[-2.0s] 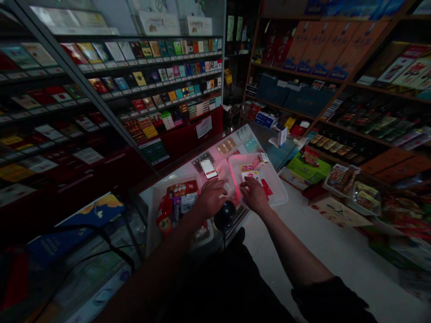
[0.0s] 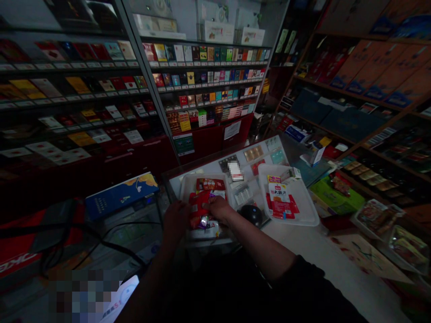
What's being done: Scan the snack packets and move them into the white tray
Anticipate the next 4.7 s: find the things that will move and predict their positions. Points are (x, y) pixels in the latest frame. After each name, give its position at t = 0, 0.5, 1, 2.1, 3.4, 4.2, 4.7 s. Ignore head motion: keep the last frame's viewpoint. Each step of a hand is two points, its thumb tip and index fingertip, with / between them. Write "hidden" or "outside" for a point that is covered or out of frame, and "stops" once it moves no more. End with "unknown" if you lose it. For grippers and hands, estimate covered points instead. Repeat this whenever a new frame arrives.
large red snack packet: (200, 206) (203, 205) (214, 189) (244, 184) (251, 190) (264, 187) (286, 199)
left hand: (188, 205)/(189, 208) (195, 196)/(200, 199) unknown
right hand: (198, 205)/(203, 210) (209, 210)/(213, 214) (230, 202)/(234, 204) (263, 189)/(259, 191) (268, 197)/(265, 197) (280, 202)/(276, 201) (300, 211)/(296, 210)

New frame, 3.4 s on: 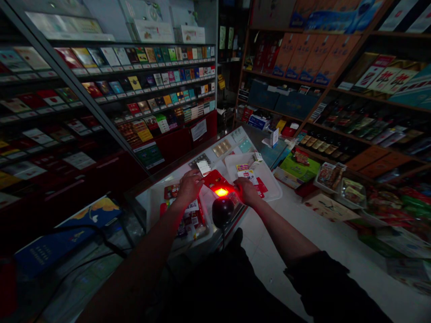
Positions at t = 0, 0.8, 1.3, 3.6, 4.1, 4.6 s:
large red snack packet: (220, 185) (228, 178) (248, 185) stops
small orange snack pack: (166, 227) (166, 227) (166, 227) (166, 226) (169, 219) (185, 203)
left hand: (202, 181)/(203, 183) (216, 174)/(216, 175) (238, 175)/(238, 177) (173, 231)/(175, 235) (169, 231)/(167, 220) (177, 212)/(181, 212)
right hand: (235, 187)/(233, 187) (246, 188)/(243, 188) (265, 191)/(262, 191) unknown

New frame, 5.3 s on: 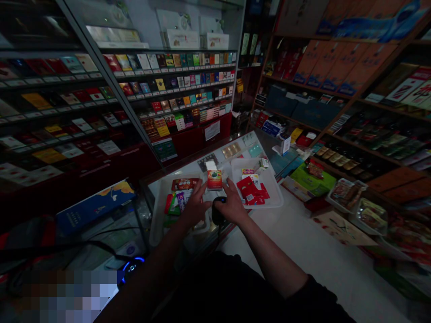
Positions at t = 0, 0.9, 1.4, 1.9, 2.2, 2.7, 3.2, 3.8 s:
small orange snack pack: (214, 180) (224, 183) (223, 185) (224, 184) (230, 179) (245, 181) (244, 188) (242, 190)
left hand: (210, 201)/(207, 182) (219, 198)/(217, 184) (218, 198)/(216, 186) (219, 197)/(218, 184) (226, 194)/(224, 181) (245, 191)/(242, 180) (241, 186)/(233, 178) (193, 208)/(184, 202)
right hand: (216, 203)/(220, 182) (220, 206)/(230, 186) (220, 204)/(229, 186) (221, 203)/(230, 185) (228, 199)/(237, 183) (245, 195)/(252, 181) (245, 194)/(251, 181) (214, 202)/(218, 182)

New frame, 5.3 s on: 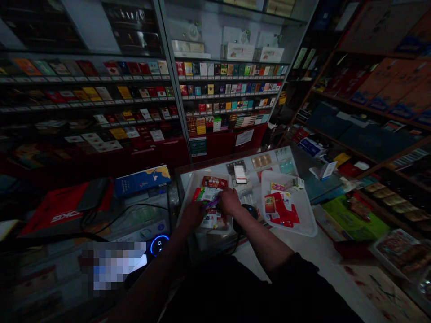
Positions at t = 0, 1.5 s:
purple snack stick packet: (211, 205) (251, 194)
left hand: (204, 210)/(206, 207) (236, 194)/(237, 195)
right hand: (220, 200)/(220, 200) (270, 194)/(267, 196)

